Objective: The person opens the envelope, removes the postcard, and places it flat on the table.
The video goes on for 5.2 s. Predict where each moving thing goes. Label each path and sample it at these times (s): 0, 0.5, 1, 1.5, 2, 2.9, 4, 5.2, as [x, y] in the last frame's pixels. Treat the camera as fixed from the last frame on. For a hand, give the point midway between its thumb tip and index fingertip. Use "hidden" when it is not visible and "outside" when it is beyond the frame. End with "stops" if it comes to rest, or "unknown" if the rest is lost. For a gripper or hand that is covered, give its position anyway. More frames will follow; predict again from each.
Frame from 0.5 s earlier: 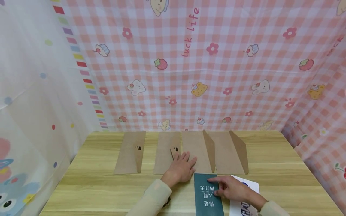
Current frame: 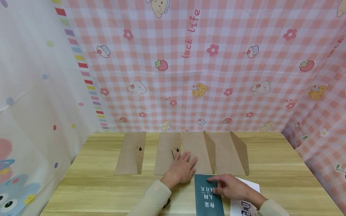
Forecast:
left hand: [195, 160] [191, 157] [186, 155] [179, 153] [171, 152] [167, 151] [166, 157] [166, 158]
right hand: [206, 182] [203, 175] [201, 168] [196, 162] [188, 157] [178, 154] [177, 155] [181, 154]

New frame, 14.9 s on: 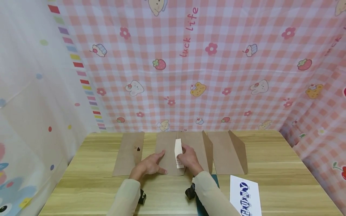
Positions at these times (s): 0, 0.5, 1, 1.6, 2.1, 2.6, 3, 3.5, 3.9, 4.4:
right hand: [179, 148] [178, 148] [177, 146] [177, 144] [178, 144] [179, 144] [179, 144] [181, 144] [183, 144] [185, 142]

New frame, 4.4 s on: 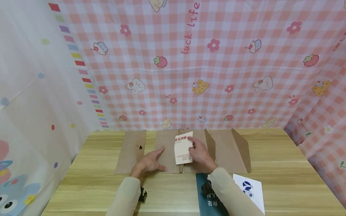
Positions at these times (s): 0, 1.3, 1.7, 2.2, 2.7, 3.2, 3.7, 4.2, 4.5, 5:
cream postcard with red lettering: [183, 148] [188, 148] [187, 148] [186, 150] [186, 155] [183, 161] [182, 170] [180, 178] [180, 181] [179, 186]
right hand: [187, 141] [192, 140] [192, 141] [191, 143] [190, 147] [188, 153] [186, 161] [184, 168] [183, 171] [183, 176]

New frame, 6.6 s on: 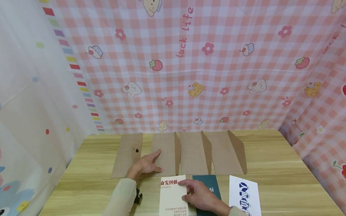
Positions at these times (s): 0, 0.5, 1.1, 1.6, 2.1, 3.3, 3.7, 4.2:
right hand: [178, 188] [178, 188] [177, 189] [177, 190] [177, 189] [175, 173] [169, 167] [164, 161]

